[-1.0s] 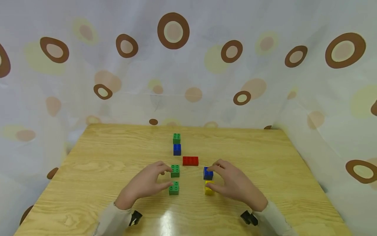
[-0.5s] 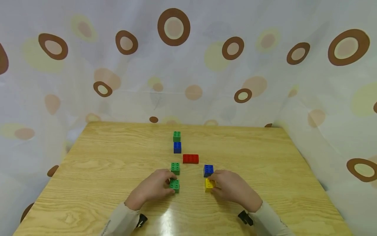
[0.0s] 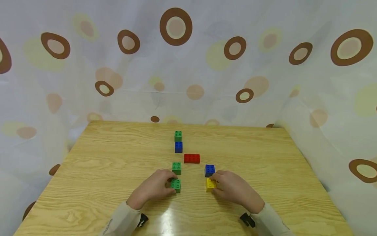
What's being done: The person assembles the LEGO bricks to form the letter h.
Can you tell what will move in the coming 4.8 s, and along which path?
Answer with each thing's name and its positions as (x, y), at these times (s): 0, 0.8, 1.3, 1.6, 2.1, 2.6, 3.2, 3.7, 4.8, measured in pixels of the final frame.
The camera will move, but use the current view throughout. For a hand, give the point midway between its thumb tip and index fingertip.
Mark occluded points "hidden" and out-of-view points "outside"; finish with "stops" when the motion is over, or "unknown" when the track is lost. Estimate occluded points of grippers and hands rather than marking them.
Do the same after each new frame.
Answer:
yellow square LEGO brick: (211, 184) (193, 176) (181, 178) (177, 180) stops
right hand: (215, 183) (198, 176) (186, 177) (182, 178) stops

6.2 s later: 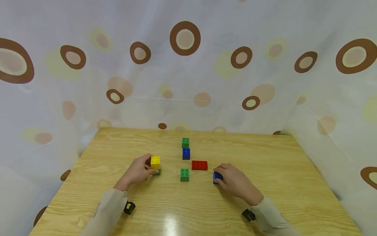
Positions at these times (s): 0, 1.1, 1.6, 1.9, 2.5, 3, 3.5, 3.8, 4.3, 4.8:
green square LEGO brick: (184, 175) (184, 175) (185, 175) (185, 175) (193, 182) (198, 187) stops
blue square LEGO brick: (217, 177) (218, 176) (218, 177) (218, 177) (216, 178) (215, 181) (214, 182) (214, 181) (214, 181) (208, 174)
left hand: (163, 164) (187, 167) (191, 171) (191, 172) (199, 180) (204, 184) stops

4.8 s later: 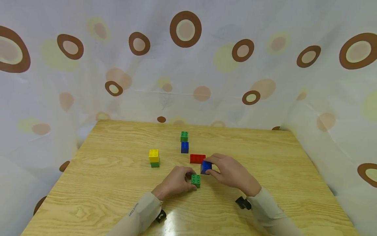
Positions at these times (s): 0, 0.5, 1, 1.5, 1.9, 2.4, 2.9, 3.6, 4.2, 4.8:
green square LEGO brick: (155, 165) (155, 165) (155, 165) (155, 165) (155, 165) (155, 165) (155, 165) (158, 166) (165, 169) (189, 183)
yellow square LEGO brick: (154, 156) (154, 156) (154, 156) (154, 156) (154, 156) (154, 156) (154, 156) (157, 157) (164, 158) (190, 172)
green square LEGO brick: (196, 180) (195, 181) (196, 185) (197, 185) (196, 185) (196, 185) (195, 185) (195, 185) (196, 182) (210, 185)
blue square LEGO brick: (206, 168) (199, 174) (197, 175) (197, 176) (197, 176) (197, 176) (197, 176) (197, 176) (198, 173) (213, 174)
left hand: (201, 180) (200, 180) (202, 180) (201, 181) (202, 181) (201, 181) (190, 171) (166, 154) (174, 157) (198, 171)
right hand: (209, 166) (202, 172) (199, 173) (199, 174) (200, 175) (199, 174) (200, 175) (199, 175) (199, 173) (213, 174)

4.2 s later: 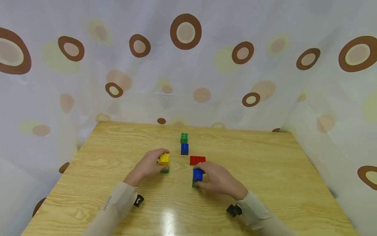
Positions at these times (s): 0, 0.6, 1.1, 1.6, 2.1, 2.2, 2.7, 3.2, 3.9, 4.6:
green square LEGO brick: (165, 170) (189, 185) (190, 189) (190, 190) (190, 190) (190, 190) (190, 190) (190, 191) hidden hidden
yellow square LEGO brick: (164, 160) (190, 173) (191, 179) stops
green square LEGO brick: (196, 184) (210, 187) (212, 190) stops
blue square LEGO brick: (198, 175) (213, 177) (216, 180) stops
left hand: (174, 158) (198, 173) (199, 179) (199, 179) (198, 180) (198, 181) (198, 182) stops
right hand: (199, 175) (213, 176) (214, 181) (214, 181) (214, 181) (214, 181) (213, 180) (212, 170) (202, 149) (201, 161)

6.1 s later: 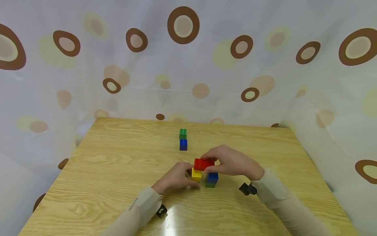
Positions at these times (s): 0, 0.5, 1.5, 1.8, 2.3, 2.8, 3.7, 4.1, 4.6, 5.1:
yellow square LEGO brick: (197, 175) (198, 179) (199, 179) (199, 179) (199, 180) (199, 180) (198, 179) (199, 180) (199, 179) (207, 168)
green square LEGO brick: (210, 185) (210, 185) (210, 185) (210, 185) (210, 185) (210, 185) (210, 185) (211, 186) (210, 185) (218, 174)
blue square LEGO brick: (213, 177) (213, 177) (213, 177) (213, 177) (213, 177) (213, 177) (213, 177) (215, 174) (215, 173) (224, 165)
red rectangular LEGO brick: (204, 165) (203, 170) (204, 171) (204, 171) (204, 171) (204, 171) (204, 171) (204, 172) (204, 171) (214, 162)
left hand: (204, 177) (207, 179) (207, 178) (207, 178) (207, 179) (207, 179) (206, 179) (206, 180) (206, 179) (195, 164)
right hand: (206, 165) (205, 170) (205, 171) (205, 171) (205, 171) (205, 172) (204, 171) (209, 173) (210, 174) (219, 164)

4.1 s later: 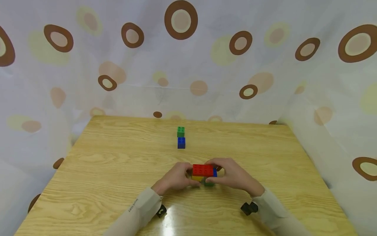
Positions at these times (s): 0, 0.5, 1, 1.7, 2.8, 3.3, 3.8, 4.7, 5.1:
green square LEGO brick: hidden hidden (205, 172) (212, 169) stops
yellow square LEGO brick: (197, 178) (198, 178) (205, 167) (213, 164) stops
green square LEGO brick: (209, 184) (209, 183) (217, 172) (224, 170) stops
blue square LEGO brick: (214, 174) (215, 173) (223, 164) (230, 160) stops
red rectangular LEGO brick: (203, 170) (203, 170) (212, 160) (220, 157) stops
blue square LEGO brick: (181, 143) (181, 143) (181, 143) (183, 142) (195, 137) (211, 139) (220, 147) (218, 151) (218, 151)
left hand: (205, 178) (205, 178) (193, 163) (189, 140) (203, 135) (218, 137) (226, 146) (224, 152) (223, 153)
right hand: (208, 171) (208, 173) (217, 162) (225, 158) stops

